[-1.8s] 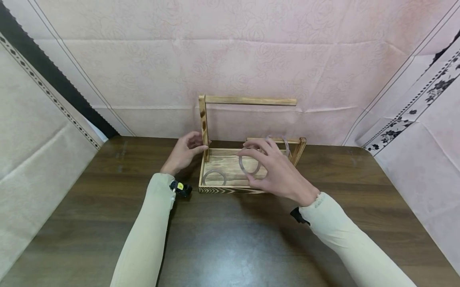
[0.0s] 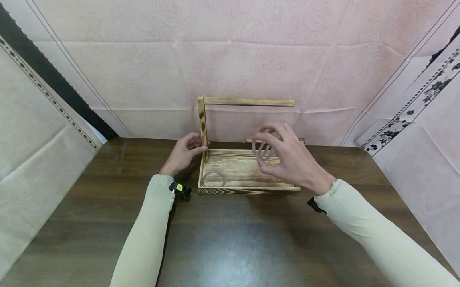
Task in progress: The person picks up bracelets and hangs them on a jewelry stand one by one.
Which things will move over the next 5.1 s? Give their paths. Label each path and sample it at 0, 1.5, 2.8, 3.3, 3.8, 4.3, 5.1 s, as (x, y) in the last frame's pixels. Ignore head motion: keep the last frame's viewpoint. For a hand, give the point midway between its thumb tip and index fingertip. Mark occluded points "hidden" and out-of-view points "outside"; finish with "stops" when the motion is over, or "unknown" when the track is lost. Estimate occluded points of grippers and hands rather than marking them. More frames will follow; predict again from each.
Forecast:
pale translucent lilac bangle: (263, 148) (274, 136) (285, 126) (288, 122) (291, 119) (290, 115) (287, 110)
right hand: (254, 150) (265, 135) (276, 124) (281, 120) (282, 117) (283, 114) (279, 109)

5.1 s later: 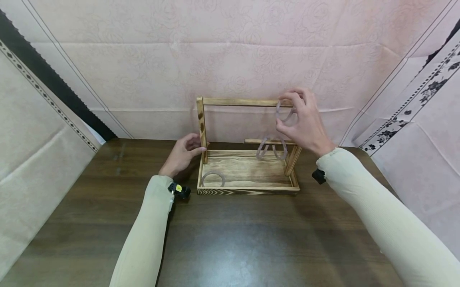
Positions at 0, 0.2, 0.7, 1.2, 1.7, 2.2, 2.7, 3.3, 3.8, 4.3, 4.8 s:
pale translucent lilac bangle: (285, 110) (285, 109) (281, 109) (277, 109) (271, 111) (267, 112) (263, 112) (258, 111) (253, 111) (250, 112) (246, 112)
right hand: (277, 110) (277, 109) (273, 109) (268, 109) (263, 111) (258, 111) (254, 111) (250, 111) (245, 112) (242, 112) (239, 112)

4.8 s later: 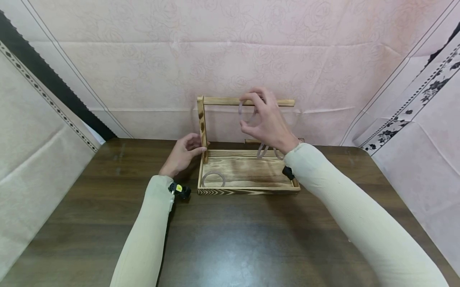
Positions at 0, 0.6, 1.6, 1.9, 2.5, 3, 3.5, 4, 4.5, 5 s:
pale translucent lilac bangle: (247, 112) (245, 112) (244, 112) (242, 112) (237, 112) (232, 109) stops
right hand: (240, 112) (237, 113) (236, 113) (234, 113) (229, 114) (230, 113) (234, 115) (236, 120) (239, 122) (238, 130)

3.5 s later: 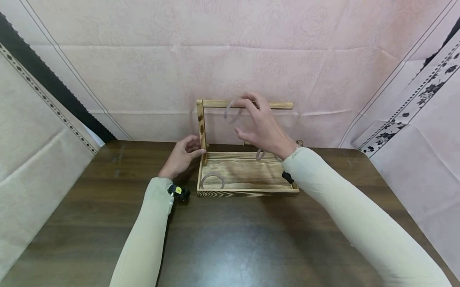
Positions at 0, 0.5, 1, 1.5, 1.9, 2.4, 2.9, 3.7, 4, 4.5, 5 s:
right hand: (233, 117) (235, 122) (237, 124) (237, 132) (233, 142) (227, 154) (220, 163) (212, 173) (211, 176) (212, 177) (211, 181)

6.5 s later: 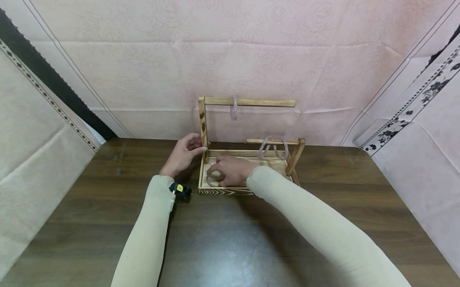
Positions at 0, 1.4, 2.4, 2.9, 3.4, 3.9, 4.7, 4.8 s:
pale translucent lilac bangle: (216, 179) (218, 176) (220, 173) (223, 170) (225, 169) (227, 167) (231, 163) (232, 162)
right hand: (211, 181) (212, 179) (212, 175) (213, 172) (215, 171) (218, 170) (221, 164) (222, 163)

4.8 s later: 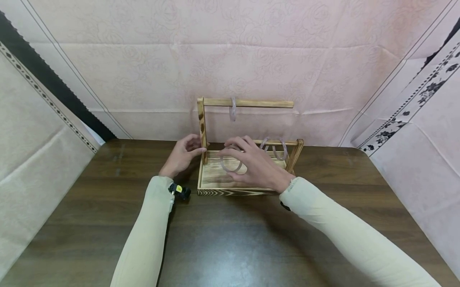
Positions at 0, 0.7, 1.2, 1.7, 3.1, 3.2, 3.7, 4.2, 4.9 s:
pale translucent lilac bangle: (231, 163) (235, 158) (241, 154) (250, 147) (269, 135) (271, 134) (275, 130) (281, 127) (285, 123)
right hand: (221, 164) (227, 159) (233, 155) (241, 148) (260, 133) (262, 132) (267, 130) (273, 126) (277, 121)

